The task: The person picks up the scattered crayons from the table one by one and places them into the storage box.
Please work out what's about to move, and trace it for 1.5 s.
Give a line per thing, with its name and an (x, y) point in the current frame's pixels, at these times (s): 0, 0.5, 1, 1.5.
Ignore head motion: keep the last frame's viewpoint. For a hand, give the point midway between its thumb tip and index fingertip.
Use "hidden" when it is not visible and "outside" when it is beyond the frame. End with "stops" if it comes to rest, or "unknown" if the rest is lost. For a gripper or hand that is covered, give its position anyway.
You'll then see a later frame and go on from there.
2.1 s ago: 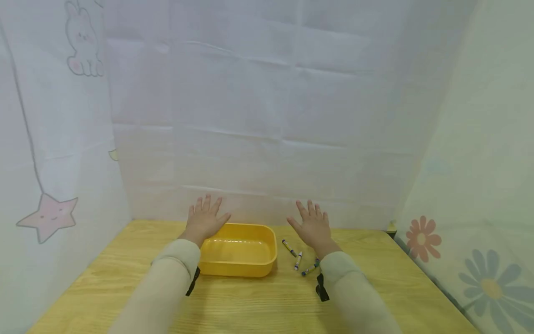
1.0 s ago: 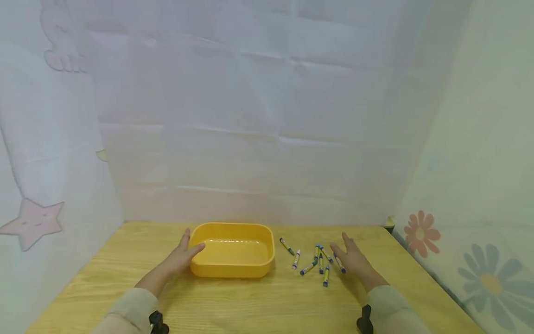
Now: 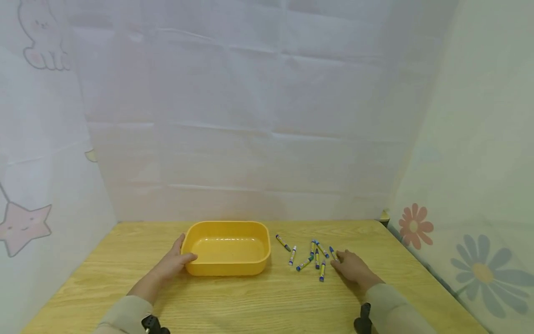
blue crayon with yellow wrapper: (335, 255) (334, 256) (310, 235) (280, 221)
right hand: (341, 259) (345, 258) (318, 240) (288, 226)

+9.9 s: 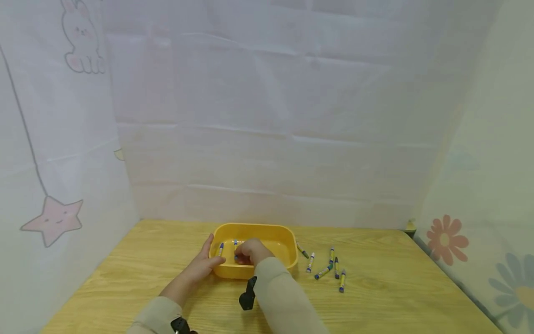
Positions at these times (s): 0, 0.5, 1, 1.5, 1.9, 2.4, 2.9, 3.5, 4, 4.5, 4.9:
right hand: (239, 256) (239, 258) (244, 250) (255, 238) (270, 232) (291, 226) (318, 232) (346, 251) (350, 269) (349, 275) (351, 271)

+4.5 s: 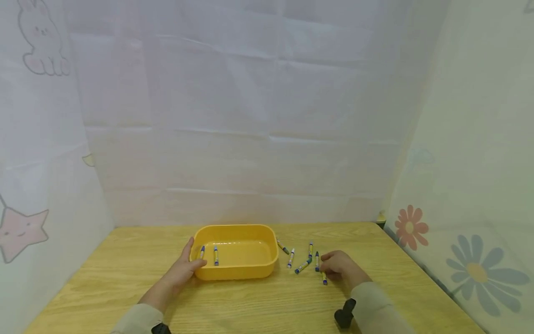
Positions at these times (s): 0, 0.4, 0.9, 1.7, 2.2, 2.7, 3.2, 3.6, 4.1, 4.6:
gray-blue crayon with yellow wrapper: (324, 275) (327, 273) (306, 246) (254, 233) (232, 243) (227, 253) (227, 257) stops
right hand: (327, 267) (329, 262) (310, 237) (259, 226) (237, 236) (230, 246) (230, 254) (230, 257) (234, 249) (243, 240)

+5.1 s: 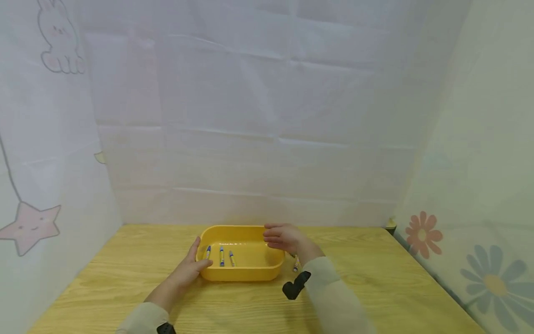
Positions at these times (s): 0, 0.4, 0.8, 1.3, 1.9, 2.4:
dark blue crayon with yellow wrapper: hidden (323, 267) (323, 267) (323, 267) (324, 265) (312, 239)
right hand: (271, 231) (301, 233) (324, 243) (332, 262) (333, 267) (318, 239)

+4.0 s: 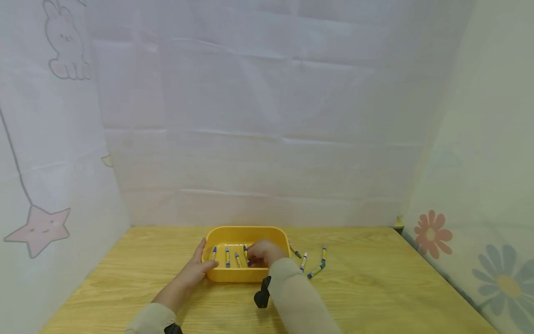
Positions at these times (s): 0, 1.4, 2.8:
right hand: (251, 256) (269, 239) (330, 232)

